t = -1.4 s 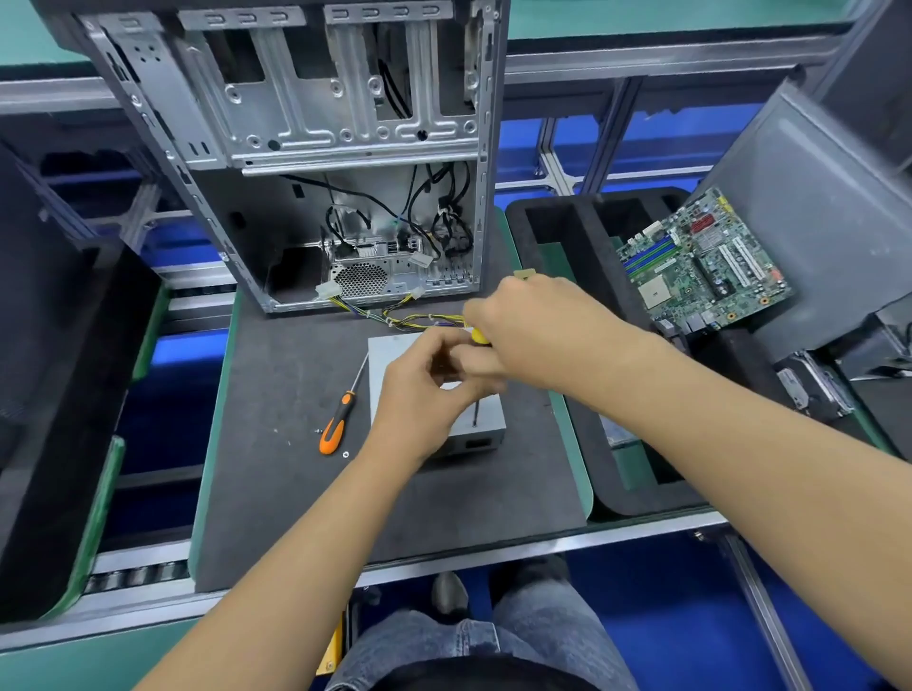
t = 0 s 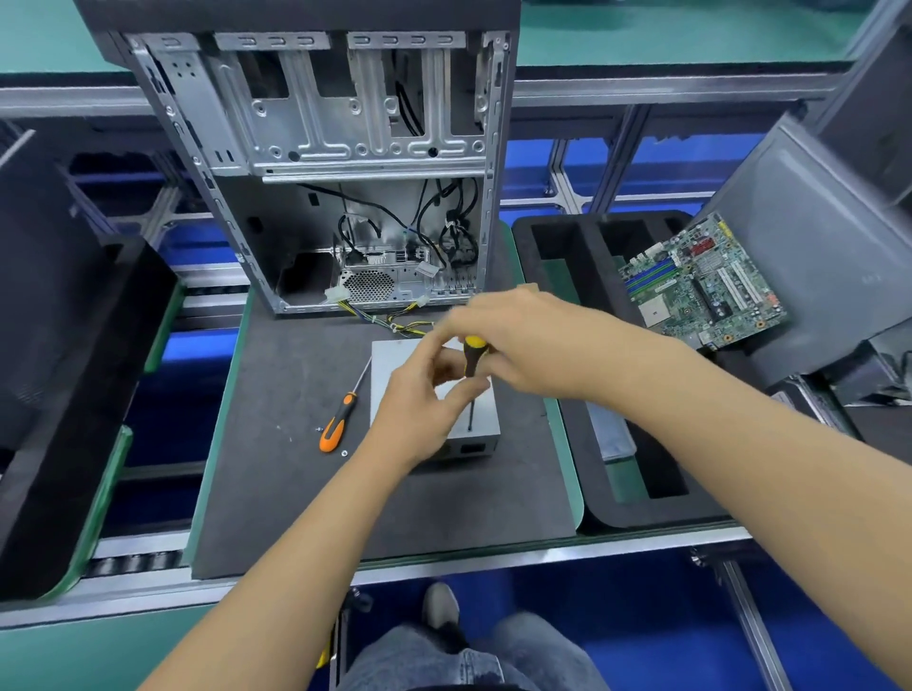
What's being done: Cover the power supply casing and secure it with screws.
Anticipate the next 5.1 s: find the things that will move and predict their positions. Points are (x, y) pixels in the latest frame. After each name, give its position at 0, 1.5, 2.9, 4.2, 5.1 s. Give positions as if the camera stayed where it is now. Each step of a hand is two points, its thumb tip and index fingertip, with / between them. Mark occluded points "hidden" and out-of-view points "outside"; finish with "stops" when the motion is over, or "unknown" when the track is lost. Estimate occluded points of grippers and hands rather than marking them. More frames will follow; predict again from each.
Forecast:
yellow and black screwdriver: (473, 359) (475, 387) (502, 408) (432, 471) (402, 498)
orange and black screwdriver: (341, 416) (341, 416) (343, 385) (415, 477) (382, 504)
left hand: (485, 377)/(472, 331) (500, 395)/(488, 353) (343, 389)/(347, 398) (336, 471)/(344, 464) (306, 530)/(297, 493)
right hand: (477, 371)/(449, 346) (449, 353)/(486, 343) (498, 422)/(503, 412) (396, 487)/(415, 499) (384, 511)/(382, 517)

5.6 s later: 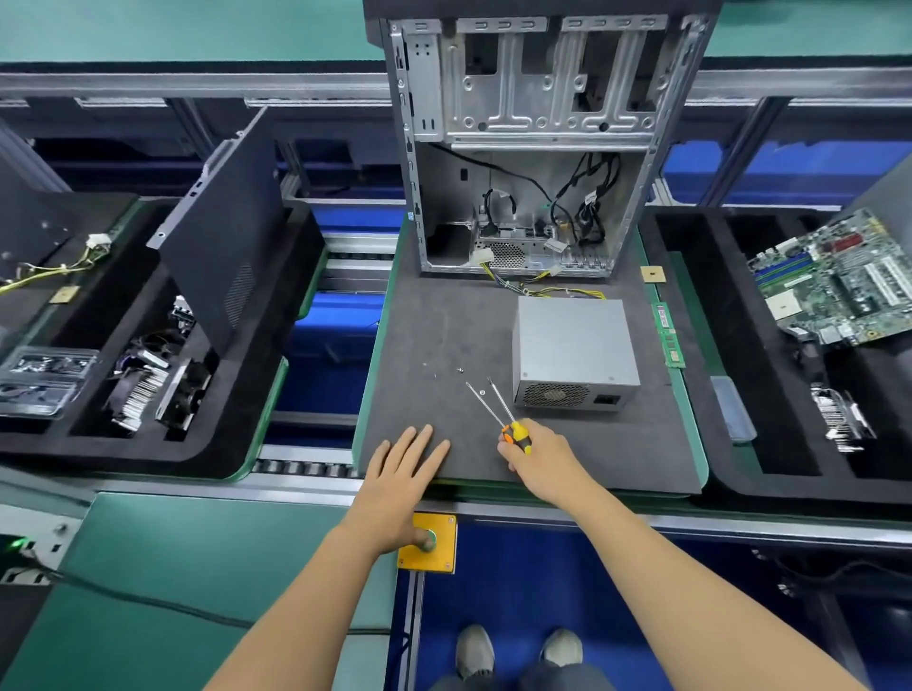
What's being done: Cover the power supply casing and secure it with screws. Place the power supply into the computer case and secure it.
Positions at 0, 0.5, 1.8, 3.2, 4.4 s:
yellow and black screwdriver: (520, 433) (522, 436) (551, 420) (869, 415) outside
orange and black screwdriver: (506, 430) (506, 433) (544, 412) outside outside
left hand: (439, 536)/(441, 434) (437, 537)/(438, 436) (469, 441)/(450, 398) (764, 403)/(769, 392) (897, 374)/(881, 372)
right hand: (502, 440)/(501, 447) (506, 441)/(504, 446) (523, 422)/(519, 423) (830, 405)/(816, 414) outside

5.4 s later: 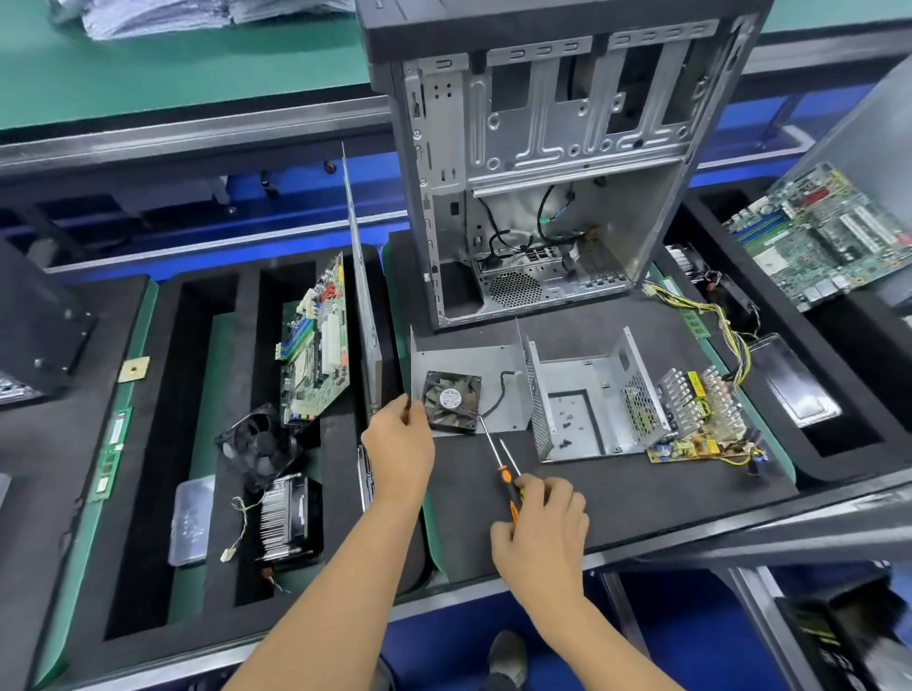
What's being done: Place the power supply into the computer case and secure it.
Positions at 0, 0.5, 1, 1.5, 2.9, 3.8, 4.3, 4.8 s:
yellow and black screwdriver: (516, 474) (491, 489) (501, 473) (495, 468) (497, 468) (509, 471) stops
orange and black screwdriver: (507, 480) (495, 504) (497, 492) (496, 500) stops
metal power supply base tray: (591, 403) (591, 403) (591, 403) (592, 400) (562, 363) (562, 363) (563, 351) (563, 349)
metal power supply cover with fan: (466, 390) (467, 392) (468, 393) (471, 392) (450, 369) stops
bunch of small screws: (566, 425) (566, 425) (566, 425) (566, 425) (566, 425) (566, 425) (545, 386) hidden
left hand: (409, 403)/(413, 432) (414, 407)/(404, 398) (422, 421)/(421, 422) (425, 406)/(423, 422) (441, 425)/(403, 396) (491, 396)/(501, 398) (519, 376)/(517, 377) (518, 388)/(516, 387)
right hand: (511, 531)/(522, 492) (509, 520)/(507, 499) (501, 509)/(515, 478) (515, 455)/(547, 430) (509, 482)/(511, 467) (669, 404)/(718, 390) (542, 389)/(543, 366) (532, 385)/(529, 360)

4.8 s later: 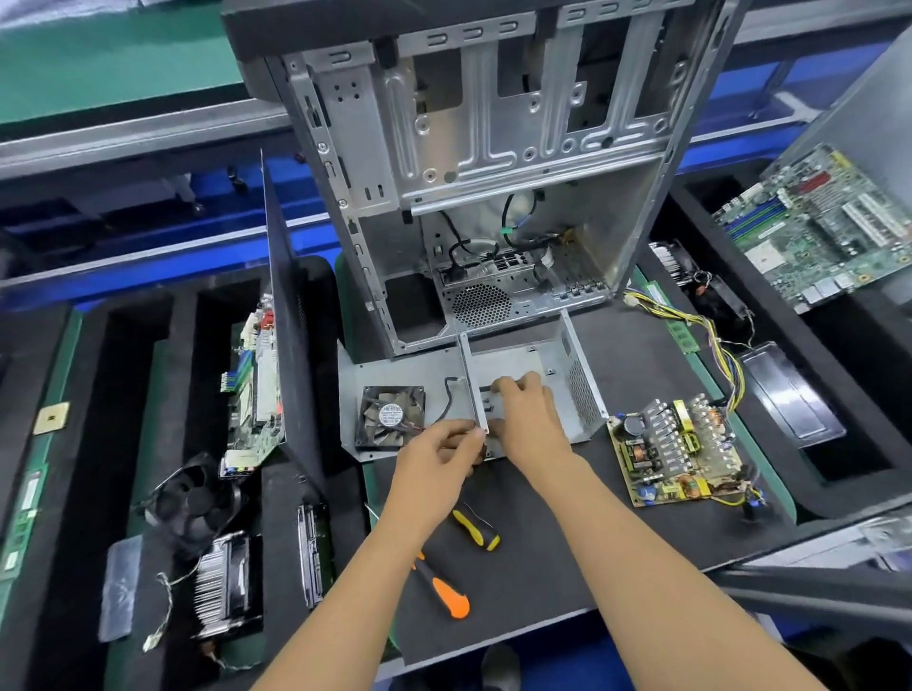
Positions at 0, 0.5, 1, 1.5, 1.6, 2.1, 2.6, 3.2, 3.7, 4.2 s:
right hand: (500, 417)/(497, 387) (491, 425)/(486, 411) (522, 442)/(506, 447) (491, 441)/(512, 410) (500, 439)/(510, 407) (509, 427)/(501, 420) (512, 493)/(506, 484) (490, 450)/(509, 420) (512, 436)/(512, 431) (506, 441)/(506, 428)

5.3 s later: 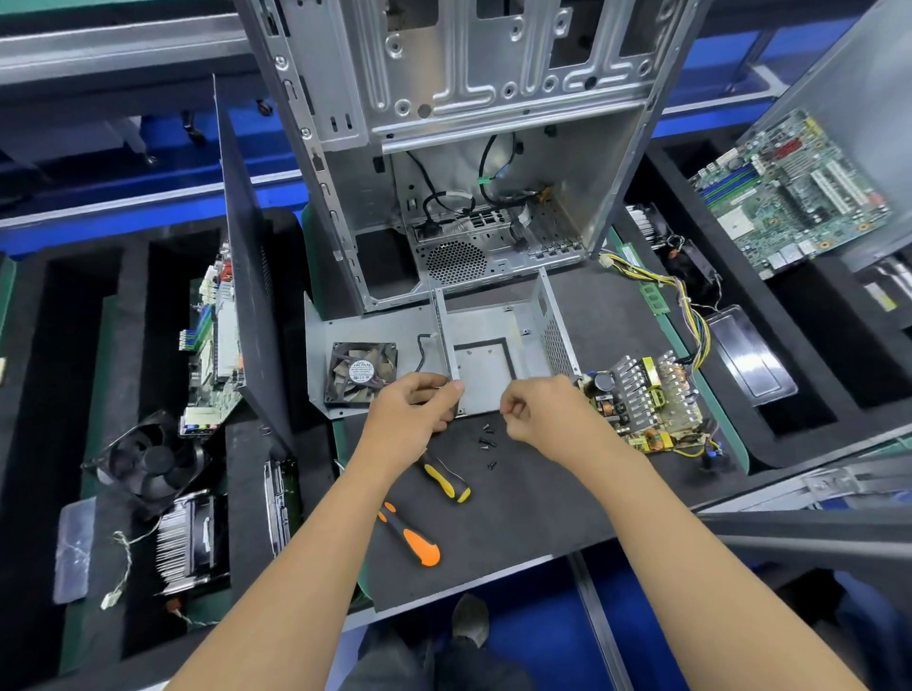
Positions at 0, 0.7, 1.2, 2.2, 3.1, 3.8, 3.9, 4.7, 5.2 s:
power supply circuit board with wires: (644, 406) (644, 406) (644, 406) (644, 406) (652, 405) (675, 366) (677, 343) (616, 241) (511, 308)
left hand: (460, 382)/(450, 380) (459, 387)/(451, 385) (460, 387)/(450, 385) (459, 387)/(451, 385) (427, 386)/(435, 395) (421, 364)/(431, 374) (421, 364)/(431, 372) (438, 353)/(445, 360) (460, 372)/(437, 345)
right hand: (514, 419)/(504, 417) (469, 363)/(476, 340) (478, 351)/(462, 353) (471, 387)/(470, 392) (620, 414)/(612, 387) (672, 347)/(745, 310) (685, 312)/(747, 282) (655, 242)/(641, 239) (517, 324)/(508, 243)

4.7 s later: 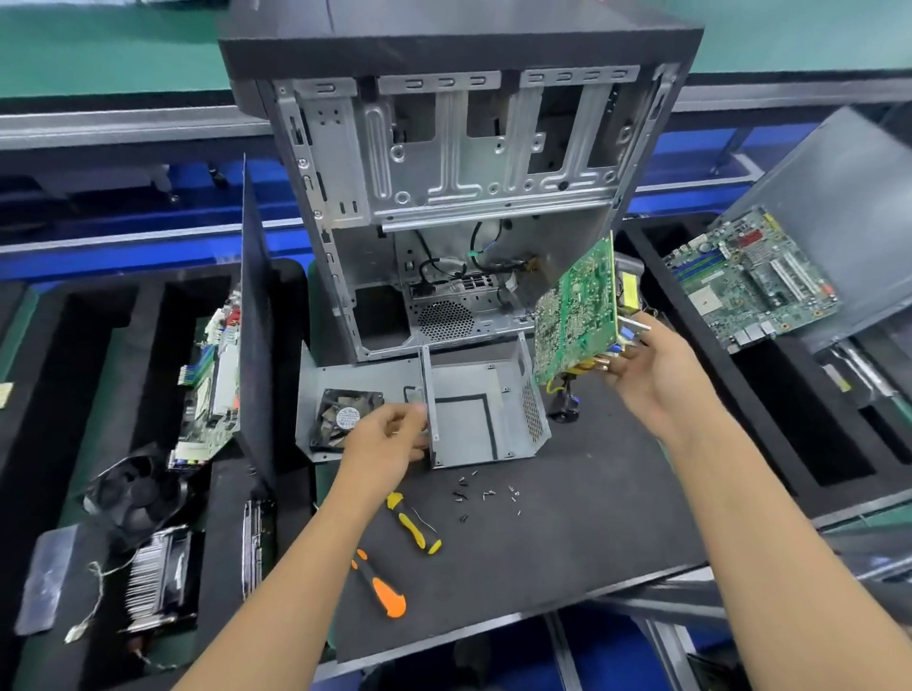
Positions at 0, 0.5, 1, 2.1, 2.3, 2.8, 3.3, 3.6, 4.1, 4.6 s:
metal power supply base tray: (483, 407) (483, 420) (481, 411) (481, 413) (481, 414) (485, 412) (502, 419) (536, 413) (537, 402) (507, 392)
power supply circuit board with wires: (584, 316) (488, 370) (470, 405) (471, 414) (471, 415) (472, 415) (494, 418) (526, 408) (533, 394) (504, 378)
metal power supply cover with fan: (362, 406) (362, 406) (362, 406) (362, 406) (362, 406) (362, 406) (362, 406) (383, 393) (380, 394) (339, 387)
left hand: (420, 406)/(426, 413) (439, 425)/(421, 398) (438, 428)/(420, 402) (437, 428)/(427, 403) (437, 428)/(429, 404) (440, 431)/(423, 403) (449, 421)/(469, 400) (462, 398)/(438, 379) (436, 420)/(430, 433) (393, 423)/(378, 390)
right hand: (616, 321)/(604, 317) (492, 385)/(487, 313) (466, 415)/(453, 359) (468, 424)/(457, 380) (470, 424)/(456, 381) (506, 346)/(522, 309) (570, 379)/(577, 392) (600, 379)/(611, 356) (602, 402)/(615, 401) (562, 385)/(579, 402)

